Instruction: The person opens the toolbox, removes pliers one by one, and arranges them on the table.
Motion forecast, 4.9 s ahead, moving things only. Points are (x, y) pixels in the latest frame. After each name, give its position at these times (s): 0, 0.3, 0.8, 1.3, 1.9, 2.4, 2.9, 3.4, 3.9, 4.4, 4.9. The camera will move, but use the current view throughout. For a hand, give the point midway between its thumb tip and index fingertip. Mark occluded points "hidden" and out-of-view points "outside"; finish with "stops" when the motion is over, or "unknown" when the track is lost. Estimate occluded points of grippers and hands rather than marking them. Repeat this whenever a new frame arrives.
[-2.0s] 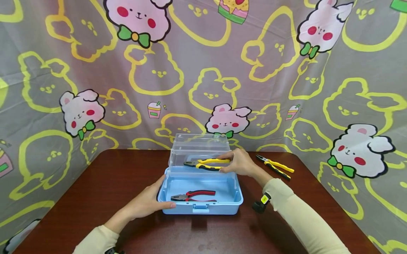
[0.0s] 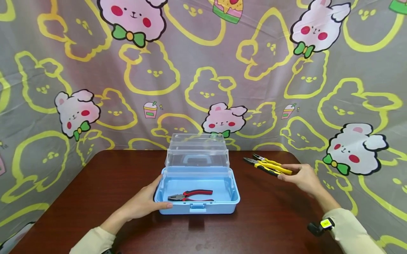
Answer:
right hand: (280, 172) (277, 175) (274, 178) (271, 181) (271, 181) (267, 174) (259, 170) (245, 171) (221, 174) (205, 182) (195, 192)

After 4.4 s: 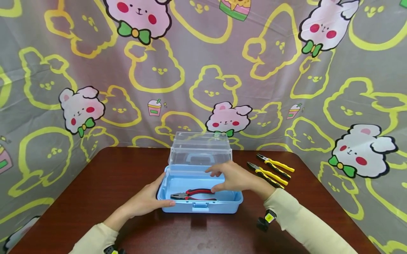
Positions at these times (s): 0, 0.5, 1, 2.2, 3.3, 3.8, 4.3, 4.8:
red and black pliers: (192, 194) (192, 194) (192, 194) (193, 192) (215, 175) (239, 169) (258, 171) (260, 178)
right hand: (208, 182) (198, 191) (202, 196) (201, 194) (222, 178) (246, 174) (264, 177) (266, 184)

